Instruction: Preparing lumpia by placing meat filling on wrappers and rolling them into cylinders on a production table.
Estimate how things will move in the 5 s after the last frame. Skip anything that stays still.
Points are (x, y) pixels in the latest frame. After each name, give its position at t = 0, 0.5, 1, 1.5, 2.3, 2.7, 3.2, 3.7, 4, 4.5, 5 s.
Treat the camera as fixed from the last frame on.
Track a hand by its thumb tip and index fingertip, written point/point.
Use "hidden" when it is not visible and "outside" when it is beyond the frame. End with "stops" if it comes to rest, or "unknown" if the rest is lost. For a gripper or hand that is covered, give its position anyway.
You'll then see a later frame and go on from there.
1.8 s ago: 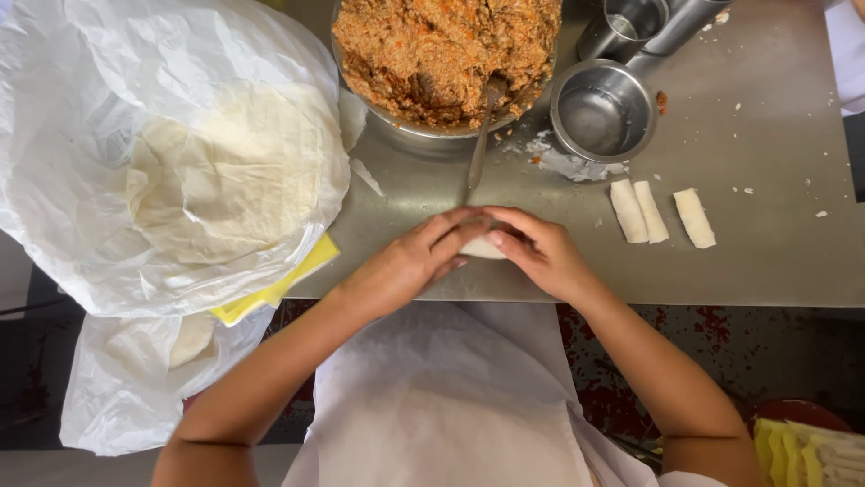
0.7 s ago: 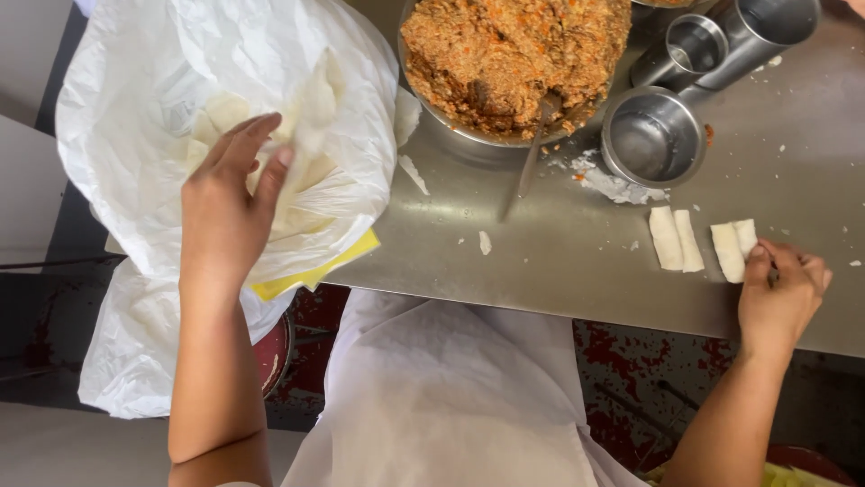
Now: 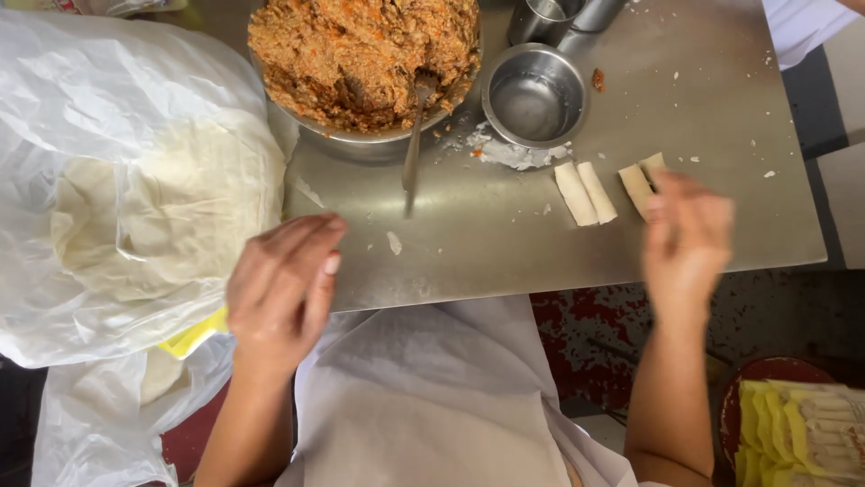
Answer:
thin lumpia wrapper: hidden hidden (208, 196) (215, 158) (225, 229) (159, 211) (225, 234) (2, 334) (248, 322) (417, 315) (398, 258)
thin lumpia wrapper: hidden hidden hidden hidden (306, 167) (397, 196) (383, 259) (369, 212) (244, 211) stops
left hand: (330, 258)/(340, 235) (97, 261)/(102, 234) (252, 240)/(233, 229) (265, 169)/(253, 164) (179, 231)/(195, 227) (121, 194)/(119, 212) (202, 245)/(205, 223) outside (198, 314)/(218, 339) (340, 306)/(350, 292) (386, 322)/(401, 304)
right hand: (663, 199)/(656, 176) (674, 194)/(684, 172) (658, 180)/(665, 154) (260, 180)/(221, 150) (278, 175)/(245, 171) (462, 196)/(459, 182) (421, 276)/(413, 239) (378, 239)/(361, 206) (209, 285)/(146, 196) (449, 262)/(450, 236) (472, 151)/(498, 114)

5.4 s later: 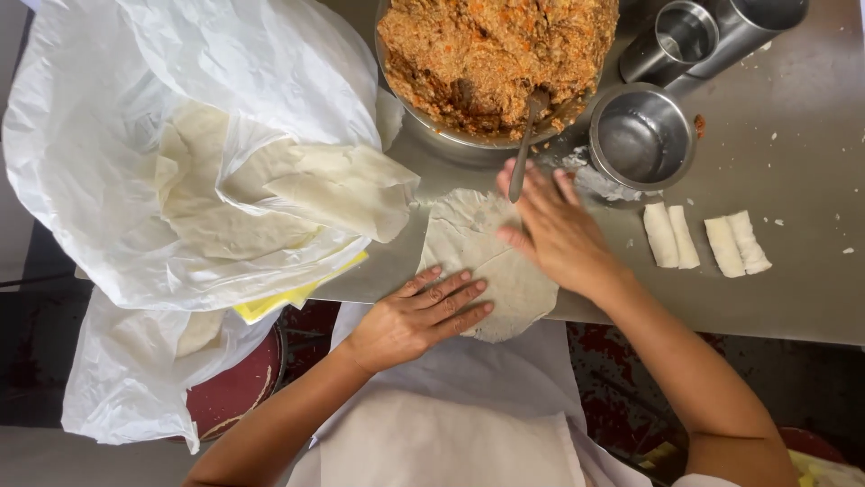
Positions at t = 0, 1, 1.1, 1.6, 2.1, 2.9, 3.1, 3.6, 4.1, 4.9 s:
metal fork: (524, 146) (681, 56) (694, 66) (614, 263) (598, 273) (526, 113) stops
thin lumpia wrapper: (487, 264) (494, 262) (494, 262) (494, 262) (494, 262) (493, 267) (505, 241) (501, 244) (499, 251) (495, 252)
left hand: (465, 320)/(491, 306) (464, 310)/(487, 300) (462, 303)/(490, 298) (471, 323)/(471, 320) (470, 322)/(470, 321) (466, 312)/(485, 311) (459, 225)/(468, 216) (508, 293)/(511, 274) (466, 279)/(468, 283) (471, 295)/(479, 282)
right hand: (499, 233)/(503, 178) (713, 48)/(690, 51) (731, 67)/(713, 65) (641, 253)/(620, 254) (626, 271)/(604, 267) (532, 117)/(525, 122) (566, 177)/(553, 159) (526, 291)/(517, 262) (553, 289)/(534, 272) (531, 288)/(520, 274)

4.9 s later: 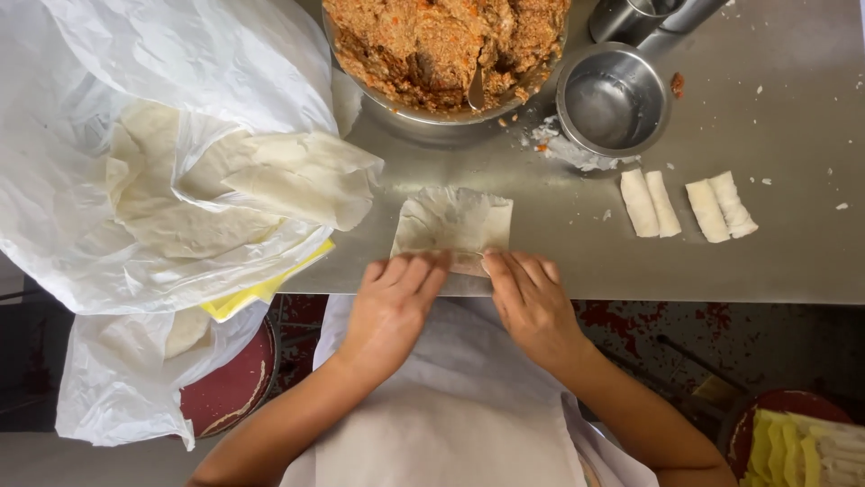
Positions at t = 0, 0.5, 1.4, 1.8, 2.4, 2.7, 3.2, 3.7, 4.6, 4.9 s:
thin lumpia wrapper: (454, 233) (458, 230) (447, 229) (443, 232) (480, 237) stops
left hand: (434, 279)/(443, 265) (464, 274)/(473, 263) (462, 278)/(475, 261) (457, 289)/(470, 276) (472, 277)/(486, 254) (472, 284)/(486, 258) (468, 281)/(480, 258) (477, 280)/(480, 262) (462, 270)/(481, 233) (454, 275)/(465, 265)
right hand: (496, 268)/(482, 254) (506, 273)/(489, 243) (488, 233)/(453, 218) (463, 222)/(448, 227) (523, 271)/(505, 250) (485, 204)/(480, 193) (491, 168)/(488, 165) (481, 256)/(452, 196) (505, 270)/(483, 257) (504, 278)/(492, 252)

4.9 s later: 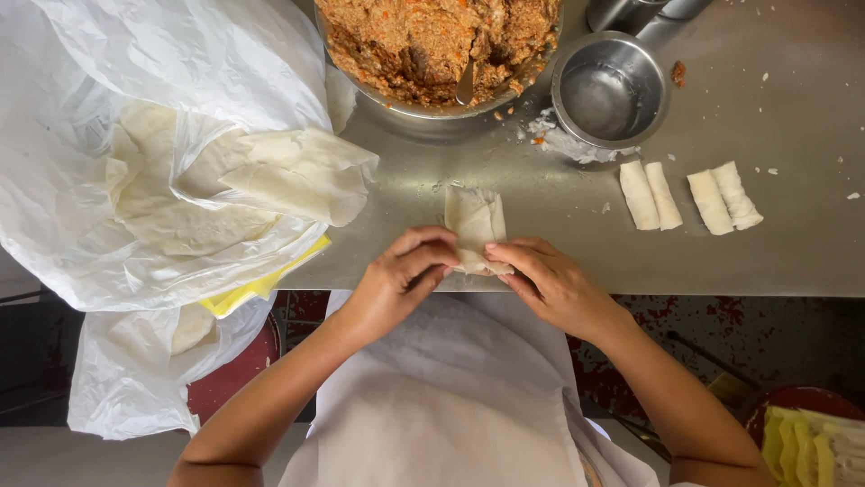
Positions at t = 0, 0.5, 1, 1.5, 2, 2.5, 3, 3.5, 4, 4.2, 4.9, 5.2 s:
rolled lumpia: (710, 203) (710, 203) (710, 203) (710, 203) (710, 203) (710, 203) (710, 203) (710, 203) (710, 203) (710, 203) (725, 203) (732, 203)
rolled lumpia: (664, 195) (664, 195) (664, 195) (664, 195) (664, 195) (664, 195) (664, 195) (664, 195) (664, 195) (664, 195) (664, 195) (689, 169)
rolled lumpia: (639, 195) (639, 195) (639, 195) (639, 195) (639, 195) (639, 195) (639, 195) (639, 195) (639, 195) (639, 195) (639, 195) (666, 168)
thin lumpia wrapper: (476, 235) (473, 231) (473, 217) (476, 216) (476, 211) (474, 201) (495, 284) (489, 269) (465, 255) (478, 261) (683, 177) (707, 176)
left hand: (451, 270)/(461, 259) (462, 264)/(472, 264) (461, 251)/(472, 244) (464, 211)/(472, 215) (456, 207)/(465, 210) (454, 203)/(466, 197) (483, 291)/(495, 274) (466, 277)/(481, 253) (482, 265)/(471, 254) (484, 270)/(475, 253) (305, 235)/(293, 218) (143, 210)/(145, 192)
right hand: (502, 273)/(489, 247) (507, 257)/(490, 258) (494, 255)/(483, 237) (498, 209)/(485, 205) (505, 208)/(485, 199) (485, 207)/(477, 187) (503, 292)/(496, 271) (595, 120)/(596, 131) (496, 274)/(479, 249) (502, 265)/(489, 243) (648, 204)/(678, 166) (655, 188)/(646, 155)

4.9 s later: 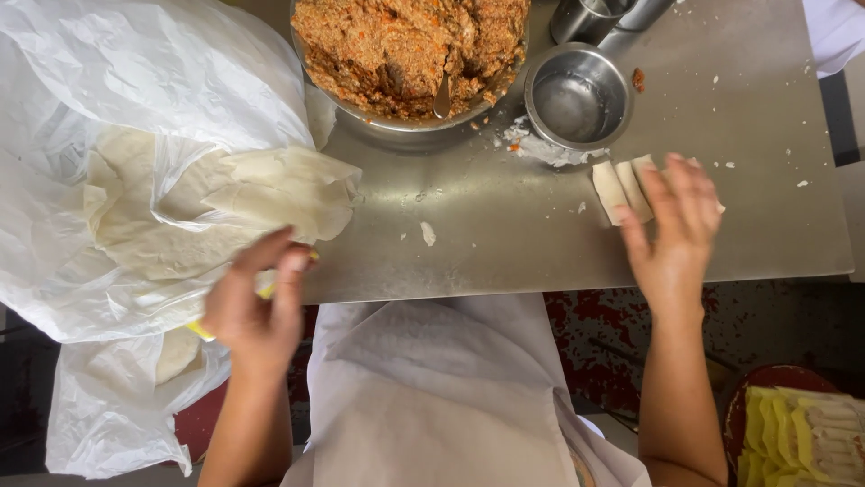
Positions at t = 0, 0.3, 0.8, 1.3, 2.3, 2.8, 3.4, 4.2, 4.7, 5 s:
metal fork: (442, 95) (442, 95) (442, 95) (442, 95) (442, 95) (442, 95) (456, 83) (561, 6) (542, 63) (569, 87)
rolled lumpia: (632, 189) (654, 172) (658, 182) stops
rolled lumpia: (611, 192) (632, 172) (636, 179) stops
thin lumpia wrapper: (650, 179) (674, 175) stops
thin lumpia wrapper: (284, 189) (284, 189) (403, 269) (430, 242) (452, 232) (451, 236) (454, 229) stops
left hand: (297, 252)/(284, 236) (135, 236)/(136, 218) (359, 256)/(377, 253) (391, 237)/(407, 229) (440, 304)/(445, 296) (440, 302)/(453, 297) (429, 298)/(452, 297) (429, 293)/(456, 291) (428, 292)/(457, 292) (437, 298)/(458, 291)
right hand: (620, 205)/(644, 168) (625, 190)/(615, 160) (417, 306)/(414, 192) (456, 230)/(433, 214) (524, 150)/(548, 121) (407, 256)/(395, 187) (471, 112)/(470, 111) outside/(574, 5) (528, 50)/(521, 37) (605, 76)/(586, 81)

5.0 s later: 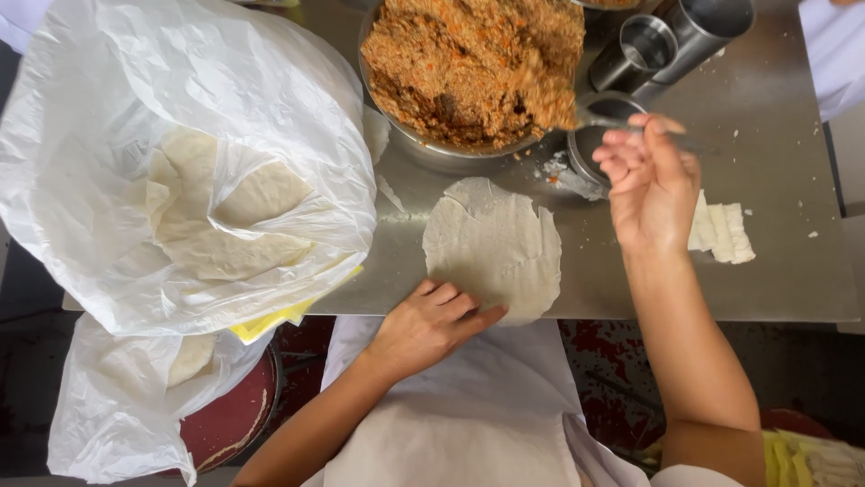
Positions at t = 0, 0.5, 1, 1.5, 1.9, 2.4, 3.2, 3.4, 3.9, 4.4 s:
metal fork: (624, 127) (608, 256) (564, 238) (555, 66) (669, 52) (549, 93) (558, 101) stops
thin lumpia wrapper: (492, 250) (492, 250) (492, 250) (492, 250) (492, 250) (492, 250) (491, 246) (487, 222) stops
left hand: (478, 316)/(500, 310) (478, 316)/(478, 320) (480, 315)/(477, 320) (458, 309)/(477, 319) (459, 305)/(476, 317) (457, 312)/(476, 322) (490, 303)/(481, 309) (488, 229)/(481, 234) (487, 271)/(486, 267) (497, 259)/(510, 232)
right hand: (658, 120)/(637, 122) (620, 246)/(604, 247) (583, 229)/(567, 231) (547, 64)/(535, 68) (720, 34)/(683, 41) (535, 96)/(532, 123) (523, 335)/(506, 284) (519, 258)/(525, 236) (499, 275)/(498, 259) (542, 267)/(542, 241)

